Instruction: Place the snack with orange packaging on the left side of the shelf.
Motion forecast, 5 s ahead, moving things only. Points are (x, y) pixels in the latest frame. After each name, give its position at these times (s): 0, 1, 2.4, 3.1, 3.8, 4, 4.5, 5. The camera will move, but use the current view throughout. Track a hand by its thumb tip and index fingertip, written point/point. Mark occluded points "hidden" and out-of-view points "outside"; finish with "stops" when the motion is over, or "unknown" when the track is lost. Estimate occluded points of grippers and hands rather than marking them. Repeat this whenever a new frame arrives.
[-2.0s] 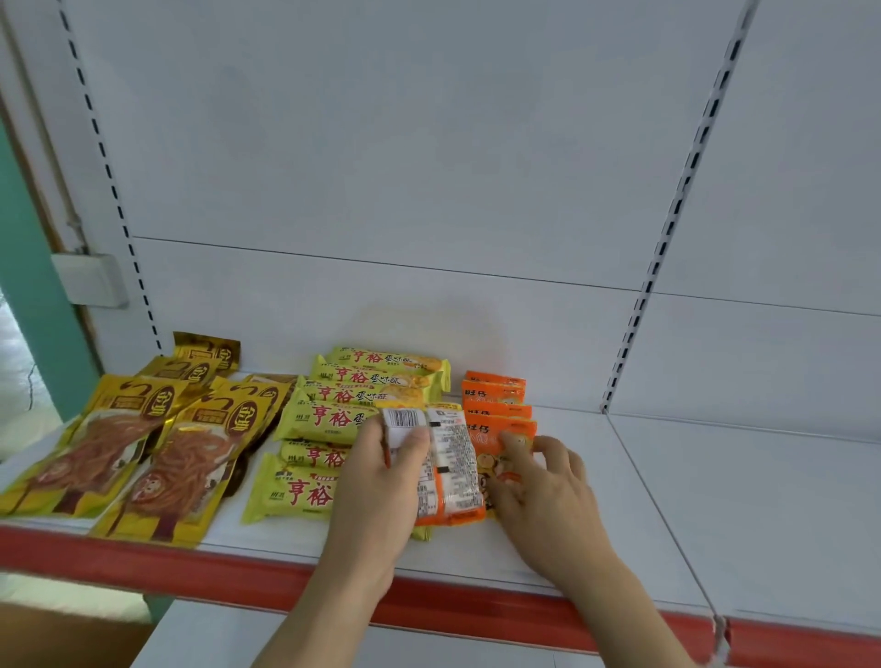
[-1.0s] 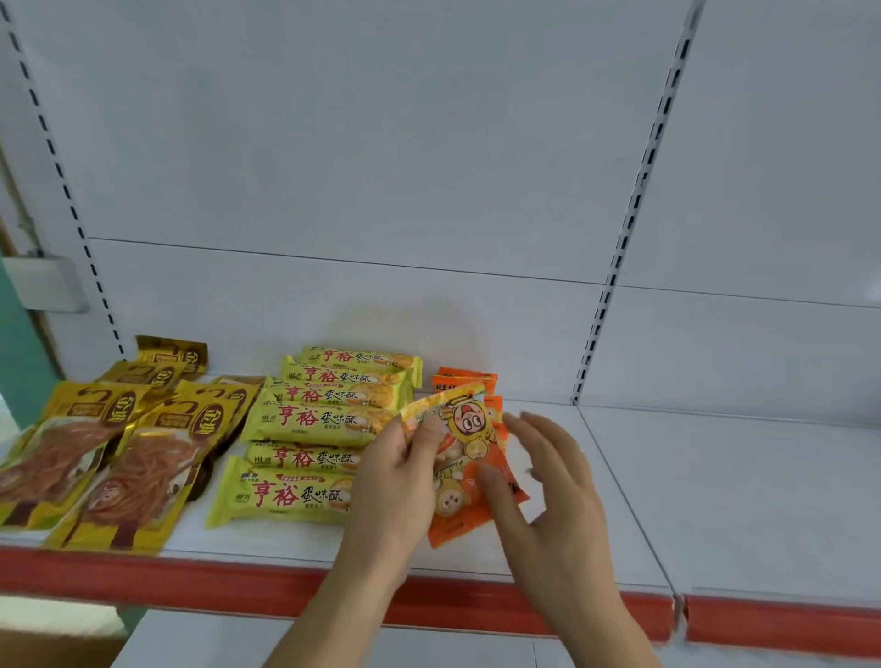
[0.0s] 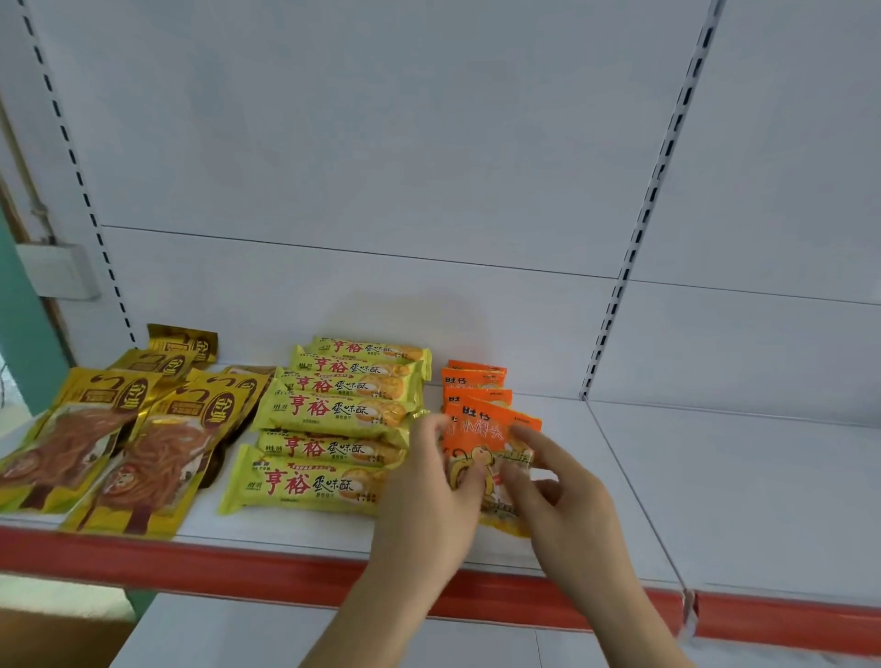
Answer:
orange snack packet: (489, 461) (484, 491) stops
left hand: (486, 447)/(460, 417) (524, 487)/(498, 449) outside outside outside outside outside outside
right hand: (508, 466)/(508, 423) (554, 503)/(574, 457) outside outside outside outside outside outside

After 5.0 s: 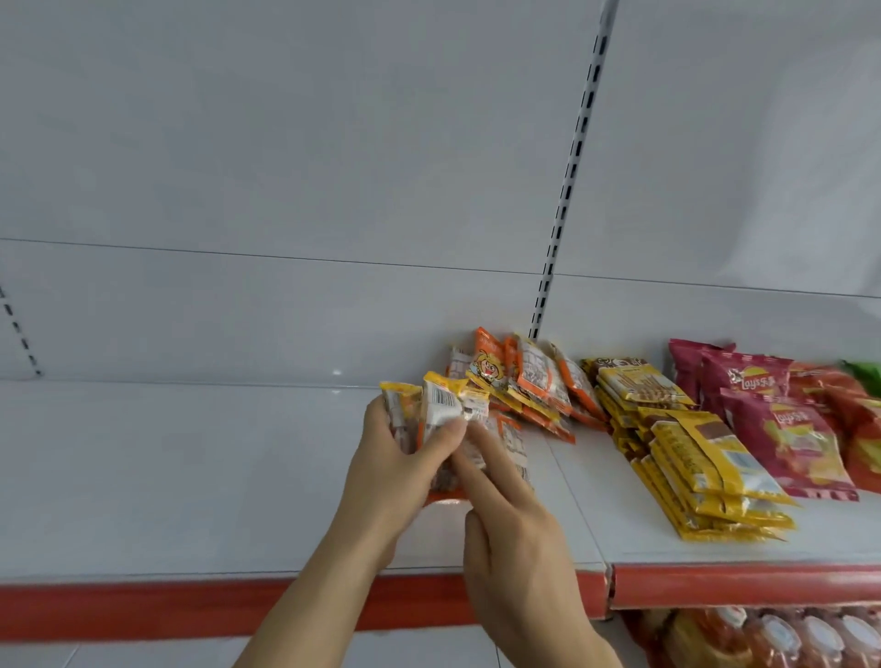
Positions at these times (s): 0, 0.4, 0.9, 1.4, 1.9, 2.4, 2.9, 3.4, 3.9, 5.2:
orange snack packet: hidden hidden (492, 450) (463, 450) (240, 463) outside outside outside outside outside
orange snack packet: (507, 443) (493, 440) (427, 410) (375, 441) (161, 456) outside outside outside outside outside
orange snack packet: (454, 420) (420, 436) hidden hidden hidden hidden hidden hidden hidden hidden
left hand: (460, 418)/(430, 400) (414, 417)/(387, 397) (432, 406)/(406, 391) (381, 422)/(349, 400) (200, 429)/(217, 423) outside outside outside outside outside
right hand: (480, 500)/(449, 425) (497, 467)/(489, 430) (451, 502)/(421, 433) (461, 470)/(456, 450) (252, 507)/(236, 465) outside outside outside outside outside

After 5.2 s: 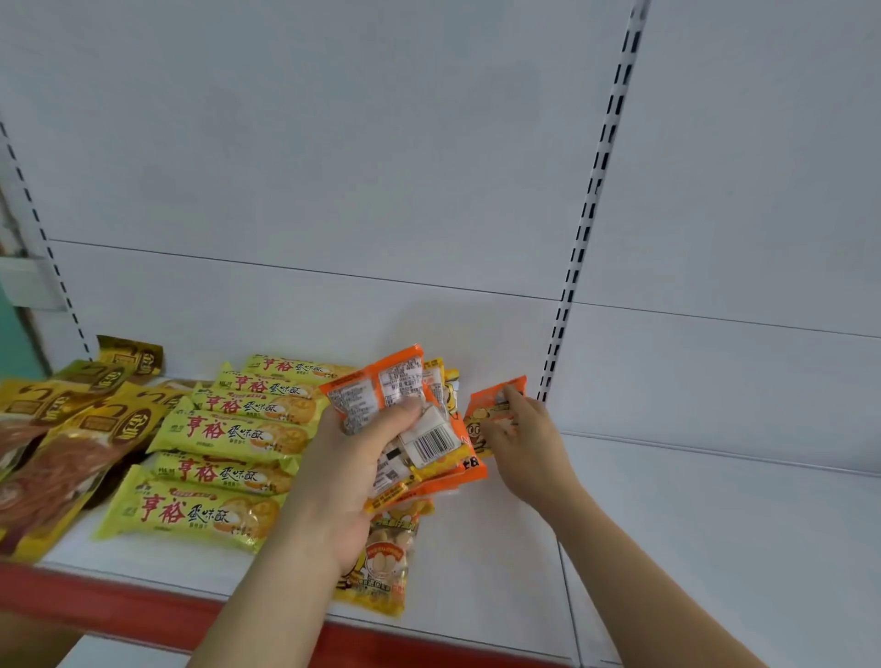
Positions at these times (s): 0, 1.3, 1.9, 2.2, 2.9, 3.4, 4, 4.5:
orange snack packet: (493, 413) (492, 436) stops
orange snack packet: (392, 424) (426, 440) (561, 424) (578, 398) (401, 514) (456, 521) (488, 457) (508, 447)
orange snack packet: hidden hidden (453, 441) (443, 453) (381, 439) (409, 462) (408, 449) (393, 447)
left hand: (423, 406)/(404, 387) (455, 424)/(426, 397) (501, 409)/(459, 390) (448, 430)/(426, 405) (438, 446)/(402, 406) (430, 428)/(414, 410) (457, 431)/(411, 401) (414, 418)/(376, 405)
right hand: (491, 426)/(495, 401) (521, 413)/(508, 401) (542, 428)/(534, 436) (560, 419)/(560, 395) (487, 464)/(495, 419) (516, 456)/(487, 417) (502, 443)/(563, 403) (538, 445)/(512, 417)

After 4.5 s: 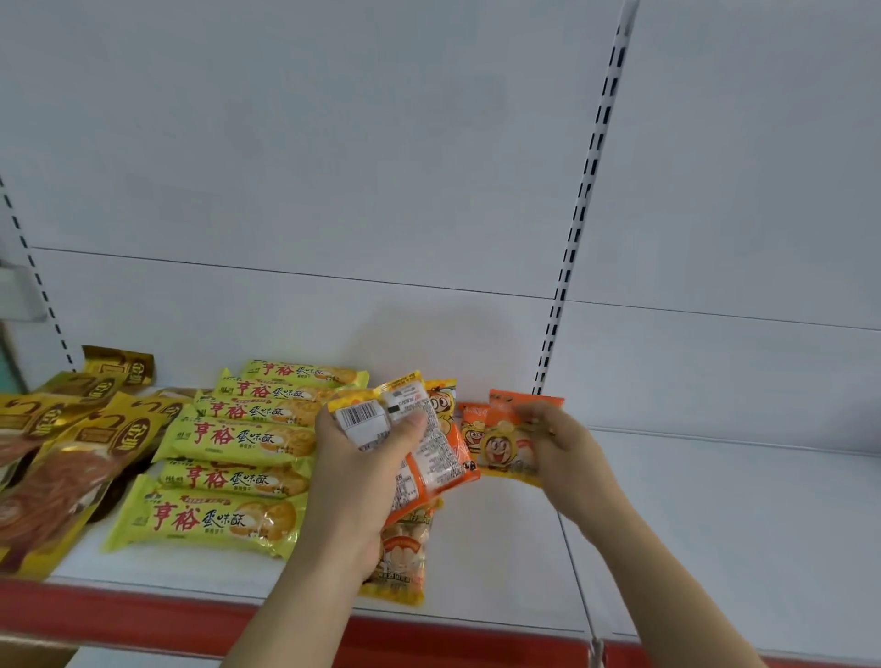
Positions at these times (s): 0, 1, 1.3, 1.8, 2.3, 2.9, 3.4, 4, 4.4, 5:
orange snack packet: (520, 437) (495, 425) stops
orange snack packet: (406, 443) (421, 458) (432, 457) (490, 439) (484, 423) (481, 431) (523, 448) (488, 487) (490, 446) (490, 446)
orange snack packet: hidden hidden hidden hidden hidden hidden (421, 418) (435, 433) (483, 446) (500, 468)
orange snack packet: hidden hidden hidden hidden hidden hidden (355, 408) (373, 417) (416, 436) (444, 451)
left hand: (426, 414)/(386, 403) (442, 428)/(404, 411) (454, 425)/(416, 404) (454, 416)/(430, 389) (449, 410)/(447, 385) (474, 396)/(432, 371) (412, 389)/(363, 369) (428, 406)/(384, 381) (445, 406)/(438, 395) (483, 445)/(464, 425)
right hand: (539, 436)/(513, 411) (489, 457)/(478, 420) (501, 410)/(497, 394) (497, 425)/(504, 415) (501, 447)/(481, 429) (492, 433)/(503, 417) (532, 445)/(527, 408) (492, 481)/(507, 440) (488, 435)/(487, 429) (534, 421)/(563, 390)

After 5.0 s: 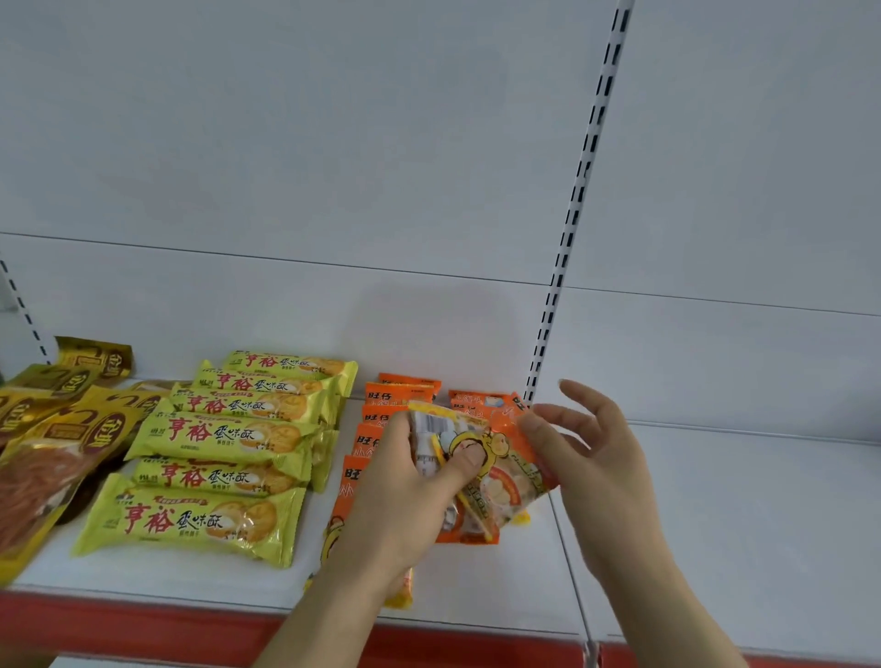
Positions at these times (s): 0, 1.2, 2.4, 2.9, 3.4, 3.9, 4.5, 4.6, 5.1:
orange snack packet: (493, 464) (491, 495) hidden (477, 466) (477, 466) (477, 466) hidden hidden hidden
orange snack packet: (434, 448) (417, 481) (487, 500) (478, 548) (493, 546) (493, 546) hidden hidden hidden
left hand: (474, 441)/(454, 419) (397, 432)/(409, 424) (461, 473)/(474, 455) (433, 500)/(415, 472) (468, 531)/(450, 489) (793, 588)/(700, 516) outside outside outside
right hand: (528, 415)/(559, 382) (501, 497)/(474, 460) (501, 502)/(505, 445) (492, 570)/(494, 517) (493, 588)/(494, 508) (847, 653)/(821, 576) outside outside outside

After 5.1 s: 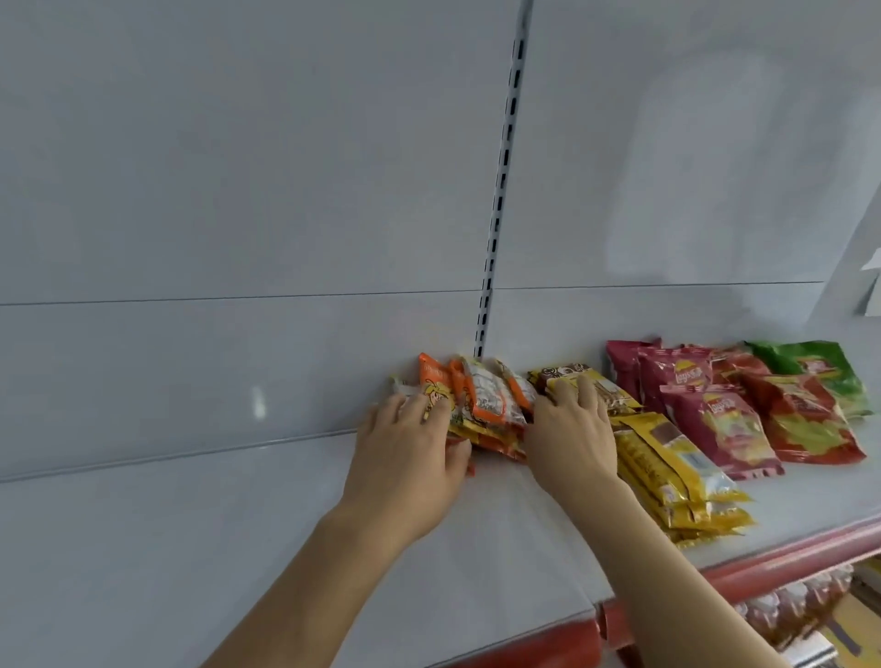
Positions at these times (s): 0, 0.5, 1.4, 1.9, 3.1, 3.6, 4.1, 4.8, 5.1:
bunch of orange snack packets: (468, 397) (457, 391) (414, 410) (392, 428) (366, 493) (368, 492) (340, 519) (132, 666) outside
orange snack packet: hidden hidden (493, 387) (480, 405) (371, 433) (332, 400) (271, 439) outside outside
orange snack packet: hidden hidden hidden (446, 394) (455, 405) (387, 409) (350, 442) outside outside
orange snack packet: hidden hidden hidden hidden (414, 410) (414, 410) (417, 430) (45, 586) outside
left hand: (468, 433)/(449, 391) (495, 378)/(490, 403) (442, 386)/(428, 381) (403, 408)/(394, 394) (368, 403)/(349, 401) (369, 366)/(383, 390) (340, 426)/(317, 420) (37, 560)/(43, 523) outside
right hand: (537, 431)/(537, 404) (509, 436)/(494, 425) (493, 448)/(466, 392) (495, 423)/(485, 401) (448, 421)/(446, 401) (387, 476)/(383, 399) (433, 437)/(412, 399) (89, 598)/(42, 554) outside

